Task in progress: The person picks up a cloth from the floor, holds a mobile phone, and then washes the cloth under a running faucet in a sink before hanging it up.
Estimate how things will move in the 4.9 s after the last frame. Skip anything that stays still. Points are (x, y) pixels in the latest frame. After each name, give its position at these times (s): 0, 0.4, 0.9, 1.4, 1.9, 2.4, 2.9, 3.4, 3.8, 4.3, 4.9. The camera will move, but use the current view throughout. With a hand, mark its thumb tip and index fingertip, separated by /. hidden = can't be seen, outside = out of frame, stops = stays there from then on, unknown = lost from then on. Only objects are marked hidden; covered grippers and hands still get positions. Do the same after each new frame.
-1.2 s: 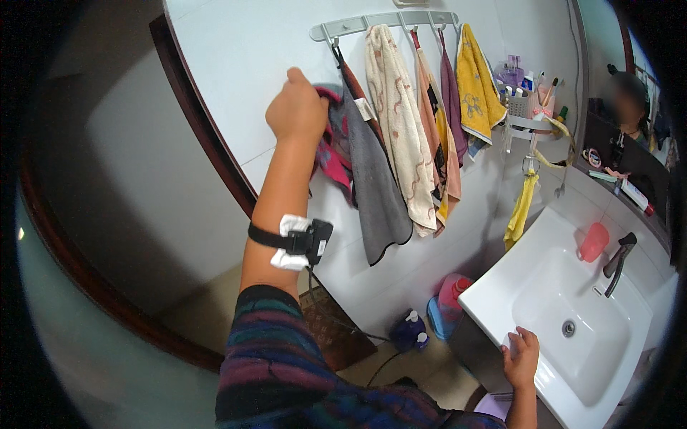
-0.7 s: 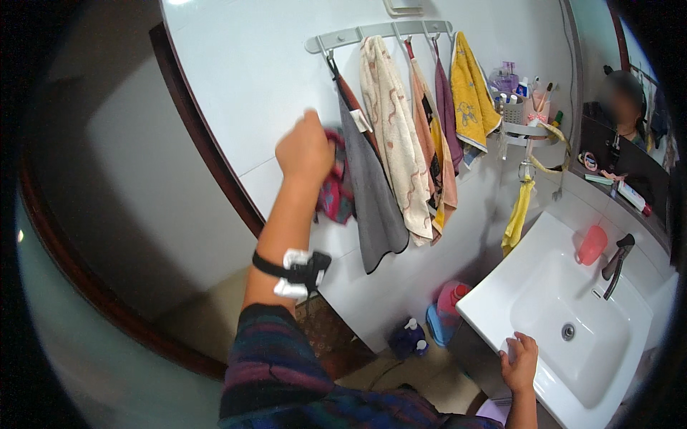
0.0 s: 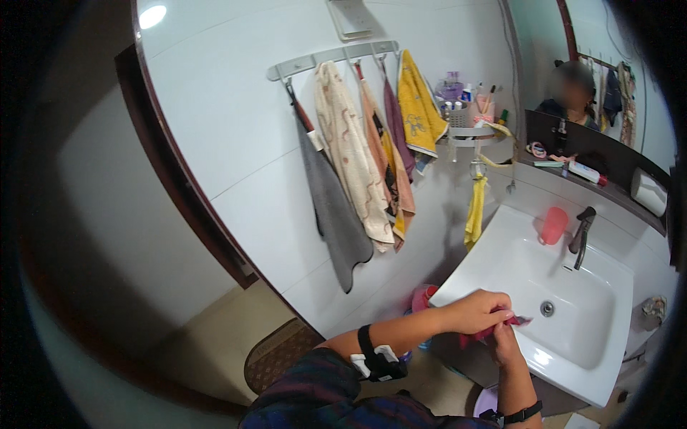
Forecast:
pink and grey cloth: (494, 327) (559, 306) (518, 344) (587, 387) (601, 389) (608, 387) (556, 375) (592, 367) (554, 334) (561, 322) (565, 324)
left hand: (508, 314)/(506, 310) (484, 306)/(489, 290) (463, 279)/(449, 268) (463, 280)/(451, 266) (459, 276)/(447, 264) (461, 276)/(448, 262) (463, 278)/(450, 264) (466, 281)/(453, 266) (504, 295)/(505, 300) (509, 352)/(515, 346) (504, 290)/(511, 283)
right hand: (494, 327)/(482, 310) (553, 322)/(554, 304) (498, 354)/(509, 333) (565, 394)/(577, 383) (591, 389)/(597, 383) (598, 386)/(596, 389) (540, 385)/(546, 373) (597, 361)/(596, 355) (582, 330)/(569, 324) (596, 321)/(587, 304) (603, 334)/(596, 316)

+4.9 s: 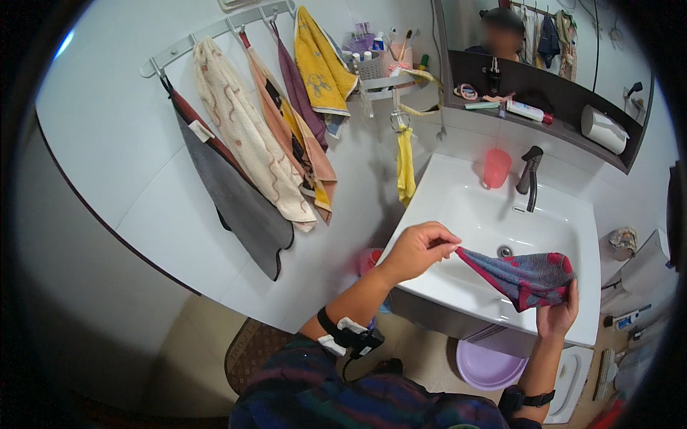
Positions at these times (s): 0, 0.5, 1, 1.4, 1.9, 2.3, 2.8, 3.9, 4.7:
pink and grey cloth: (531, 278) (517, 279) (481, 276) (462, 275) (391, 212) (375, 212) (375, 173) (378, 166) (393, 183)
left hand: (453, 250)/(460, 241) (453, 220)/(454, 203) (437, 204)/(443, 196) (415, 186)/(417, 176) (376, 126)/(372, 130) (358, 127)/(355, 135) (368, 121)/(364, 125) (364, 114)/(364, 117) (479, 328)/(487, 275)
right hand: (577, 281)/(566, 263) (544, 289)/(534, 266) (505, 309)/(499, 293) (482, 315)/(479, 296) (464, 321)/(459, 299) (467, 340)/(462, 327) (438, 397)/(433, 396) (438, 402)/(428, 399) (527, 297)/(517, 305)

